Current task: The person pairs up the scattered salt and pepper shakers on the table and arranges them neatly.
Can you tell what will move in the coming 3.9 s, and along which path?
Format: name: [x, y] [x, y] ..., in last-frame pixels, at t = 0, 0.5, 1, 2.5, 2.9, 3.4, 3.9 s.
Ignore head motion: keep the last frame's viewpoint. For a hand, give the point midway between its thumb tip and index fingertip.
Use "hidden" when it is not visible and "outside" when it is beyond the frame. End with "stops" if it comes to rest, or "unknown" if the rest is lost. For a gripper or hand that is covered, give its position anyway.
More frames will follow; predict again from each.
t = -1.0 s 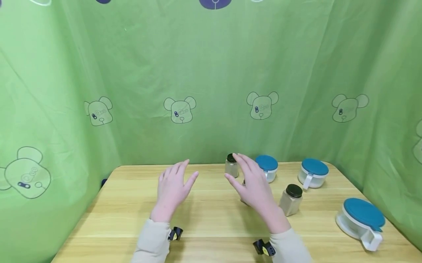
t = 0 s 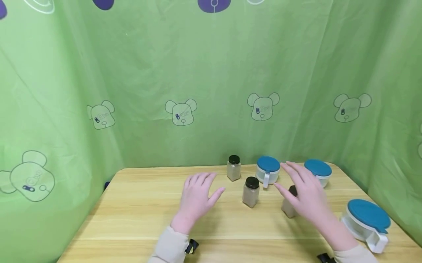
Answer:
left hand: [230, 179] [247, 187] [263, 186] [302, 191] [307, 191] [310, 193] [306, 193]
right hand: [288, 173] [310, 176] [332, 171] [376, 196] [375, 200] [378, 209] [378, 212]

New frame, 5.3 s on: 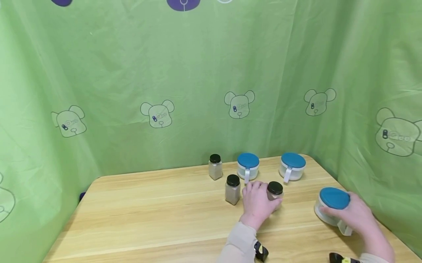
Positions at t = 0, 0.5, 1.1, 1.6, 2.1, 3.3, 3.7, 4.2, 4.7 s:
glass shaker with black cap: [274, 196] [274, 197] [272, 198] [272, 197] [270, 196] [254, 200] [250, 202] [240, 202] [232, 205]
white seasoning pot with blue lid: [333, 207] [330, 206] [324, 203] [318, 201] [316, 199] [299, 194] [294, 196] [291, 198] [287, 200]
left hand: [284, 191] [284, 192] [283, 193] [283, 192] [281, 192] [266, 196] [262, 199] [253, 198] [244, 201]
right hand: [345, 197] [342, 196] [337, 193] [329, 192] [326, 189] [307, 186] [302, 189] [298, 190] [293, 192]

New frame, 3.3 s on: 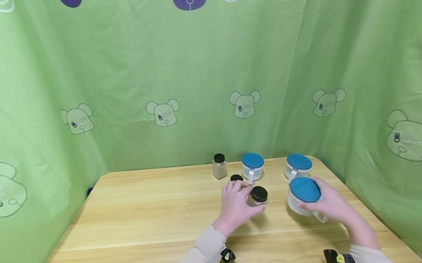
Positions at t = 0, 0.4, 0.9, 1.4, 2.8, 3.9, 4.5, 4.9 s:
glass shaker with black cap: [257, 201] [253, 203] [243, 203] [235, 206] [209, 204] [194, 200] [182, 197] [175, 196]
white seasoning pot with blue lid: [304, 197] [299, 198] [295, 200] [291, 202] [265, 207] [236, 210] [225, 208] [220, 207]
left hand: [270, 197] [265, 200] [256, 199] [247, 202] [221, 199] [206, 194] [194, 191] [187, 190]
right hand: [312, 189] [307, 191] [303, 193] [297, 195] [272, 199] [243, 204] [234, 201] [228, 200]

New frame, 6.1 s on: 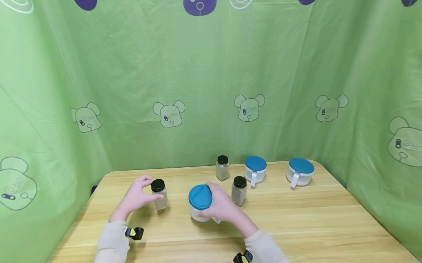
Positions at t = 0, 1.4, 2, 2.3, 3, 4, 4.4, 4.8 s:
glass shaker with black cap: [160, 194] [145, 195] [136, 198] [131, 199] [127, 200] stops
white seasoning pot with blue lid: [201, 202] [182, 197] [170, 196] [165, 195] [155, 196] [151, 195] stops
left hand: [171, 188] [157, 191] [147, 193] [142, 194] [138, 195] stops
right hand: [211, 195] [193, 190] [181, 189] [175, 189] [165, 189] [162, 189] stops

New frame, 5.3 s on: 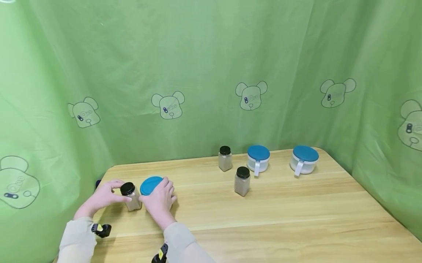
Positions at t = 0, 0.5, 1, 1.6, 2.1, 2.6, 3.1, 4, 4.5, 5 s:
left hand: [143, 192] [143, 192] [144, 192] [143, 190] [141, 186] [136, 179] [139, 174] [156, 174] [166, 176] [176, 180]
right hand: [164, 185] [164, 187] [165, 187] [165, 188] [163, 184] [164, 182] [169, 180] [185, 185] [198, 187] [217, 186]

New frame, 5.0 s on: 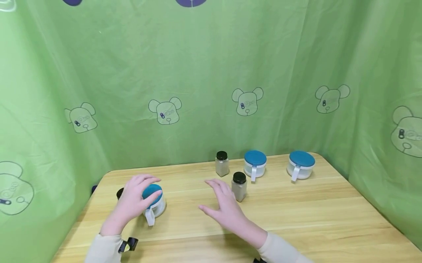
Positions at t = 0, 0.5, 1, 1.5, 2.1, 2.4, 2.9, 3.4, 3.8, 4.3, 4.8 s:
left hand: [172, 185] [182, 190] [195, 189] [209, 183] [223, 177] [229, 175] [236, 175] [243, 175] [247, 177] stops
right hand: [213, 191] [230, 186] [243, 178] [253, 167] [266, 162] [271, 160] [275, 160] [276, 162] [273, 163] [269, 160] [267, 157]

